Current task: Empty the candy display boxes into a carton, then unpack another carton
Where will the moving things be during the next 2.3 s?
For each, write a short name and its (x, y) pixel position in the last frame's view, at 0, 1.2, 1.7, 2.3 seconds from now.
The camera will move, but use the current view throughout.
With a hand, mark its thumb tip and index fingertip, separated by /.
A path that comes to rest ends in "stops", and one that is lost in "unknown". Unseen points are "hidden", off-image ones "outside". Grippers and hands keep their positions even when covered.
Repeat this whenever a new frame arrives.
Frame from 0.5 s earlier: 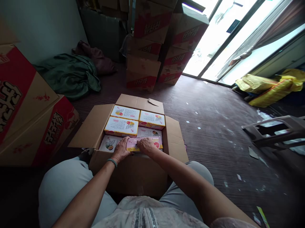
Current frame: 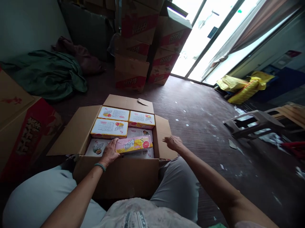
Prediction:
yellow and pink grapefruit candy box: (134, 144) (193, 161) stops
yellow and pink grapefruit candy box: (110, 128) (113, 131) (113, 139) (134, 141)
small utility knife: (164, 141) (176, 135) (156, 138) (122, 143)
left hand: (121, 153)/(119, 139) (110, 138)/(106, 121) (103, 145)/(103, 132) (120, 150)/(119, 137)
right hand: (162, 142)/(163, 141) (175, 135)/(176, 132) (156, 137)/(155, 134) (124, 143)/(124, 144)

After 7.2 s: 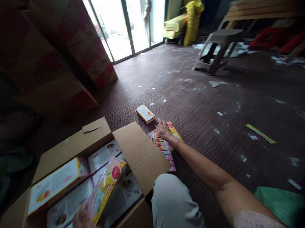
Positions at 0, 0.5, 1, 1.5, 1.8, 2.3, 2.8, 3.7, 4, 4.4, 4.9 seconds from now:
yellow and pink grapefruit candy box: (107, 189) (95, 204) (93, 218) (98, 213) (88, 224) (106, 139) (128, 137) (151, 136) stops
yellow and pink grapefruit candy box: (56, 186) (56, 186) (56, 186) (56, 186) (56, 186) (56, 186) (62, 180) (58, 200) (67, 194) (86, 219) (97, 205)
small utility knife: hidden (93, 197) outside (117, 179) (92, 193) (126, 154) (144, 133) (103, 157) (97, 160) (75, 212) outside
left hand: (102, 214)/(99, 192) (96, 227)/(87, 204) outside/(80, 222) outside/(80, 222) outside/(80, 221) (98, 221)/(84, 207) (64, 179)/(54, 175) (51, 222)/(31, 210) (45, 225)/(37, 209) outside/(67, 216) outside/(69, 221)
right hand: (157, 126)/(158, 118) (97, 207)/(99, 201) outside (119, 182)/(123, 179) (103, 225)/(89, 202) (111, 151)/(117, 131) (142, 139)/(144, 134) (102, 167)/(104, 152) (97, 163)/(98, 157) (74, 216)/(82, 211) outside

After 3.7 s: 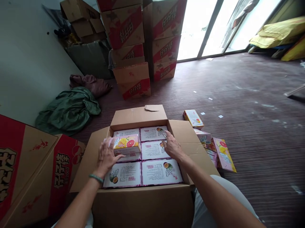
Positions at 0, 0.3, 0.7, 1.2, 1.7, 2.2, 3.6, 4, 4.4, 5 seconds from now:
yellow and pink grapefruit candy box: (125, 144) (125, 144) (142, 168) (152, 164) (153, 164) (147, 165) (206, 140) (205, 145) stops
small utility knife: (165, 134) (164, 134) (145, 157) (134, 167) (141, 169) (163, 156) (209, 141) (207, 144) stops
left hand: (122, 154)/(116, 139) (115, 153)/(112, 142) (137, 180)/(131, 157) (139, 174)/(135, 160) (140, 175)/(138, 160) (134, 176)/(132, 160) (102, 173)/(102, 149) (104, 177)/(105, 151) (110, 176)/(106, 150) (113, 174)/(106, 150)
right hand: (164, 141)/(165, 132) (166, 136)/(163, 132) (147, 159)/(148, 160) (139, 171)/(137, 169) (146, 168)/(145, 169) (167, 161)/(163, 162) (199, 138)/(215, 135) (197, 143)/(215, 140) unknown

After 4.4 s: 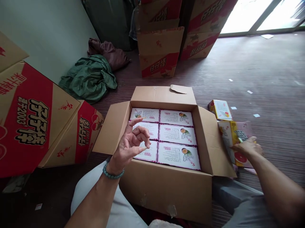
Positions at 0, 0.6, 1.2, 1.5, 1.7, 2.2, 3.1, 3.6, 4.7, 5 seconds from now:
left hand: (146, 147)/(142, 120) (150, 146)/(142, 120) (150, 145)/(144, 122) (149, 144)/(144, 122) (148, 144)/(143, 122) (150, 144)/(144, 122) (145, 145)/(142, 122) (143, 141)/(140, 120) (145, 145)/(142, 123) (146, 145)/(143, 123)

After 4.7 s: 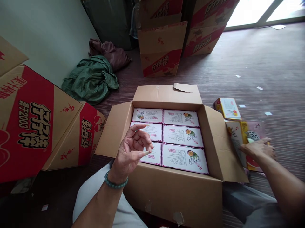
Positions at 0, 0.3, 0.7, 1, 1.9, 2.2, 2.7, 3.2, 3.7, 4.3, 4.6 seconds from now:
yellow and pink grapefruit candy box: (247, 142) (247, 143) (248, 143) (247, 143) (247, 143) (247, 143) (247, 142) (253, 142) (268, 145) stops
purple passion fruit candy box: (150, 132) (150, 132) (150, 132) (150, 132) (150, 132) (150, 132) (150, 132) (150, 132) (150, 132) (143, 131) (144, 131)
small utility knife: (250, 141) (251, 141) (251, 141) (250, 141) (250, 141) (250, 141) (250, 141) (258, 144) (261, 123) (236, 120) (230, 120)
left hand: (149, 152)/(145, 127) (150, 152)/(146, 127) (151, 151)/(145, 126) (153, 151)/(146, 127) (154, 149)/(147, 127) (154, 149)/(147, 127) (151, 146)/(146, 126) (153, 134)/(147, 125) (168, 138)/(160, 134) (144, 128)/(132, 129) (144, 128)/(133, 130)
right hand: (237, 145)/(272, 139) (238, 145)/(272, 139) (237, 145)/(273, 140) (238, 145)/(272, 139) (238, 145)/(272, 139) (238, 144)/(272, 139) (237, 145)/(272, 140) (244, 141)/(270, 142) (247, 118)/(244, 113) (229, 118)/(227, 121) (223, 118)/(223, 124)

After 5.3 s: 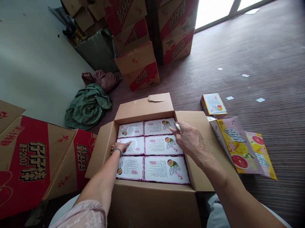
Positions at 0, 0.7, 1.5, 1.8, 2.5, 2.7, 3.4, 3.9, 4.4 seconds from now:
purple passion fruit candy box: (130, 146) (131, 141) (131, 175) (133, 173) (135, 171) (139, 168) (193, 108) (182, 112) (171, 115)
purple passion fruit candy box: (129, 168) (129, 168) (129, 168) (129, 168) (129, 168) (129, 168) (121, 170) (126, 168) (124, 170)
small utility knife: (178, 127) (172, 127) (142, 163) (130, 171) (183, 155) (179, 155) (162, 153) (152, 152) (159, 147)
left hand: (131, 141)/(120, 143) (143, 135)/(131, 126) (135, 181)/(127, 157) (136, 177)/(131, 158) (133, 176)/(131, 160) (135, 174)/(133, 159) (134, 166)/(130, 157) (133, 161)/(126, 153) (141, 166)/(134, 160)
right hand: (172, 128)/(175, 131) (168, 129)/(170, 127) (139, 165)/(145, 167) (133, 176)/(134, 174) (186, 156)/(187, 157) (173, 165)/(174, 153) (209, 112)/(216, 102) (145, 156)/(149, 152) (154, 149)/(160, 151)

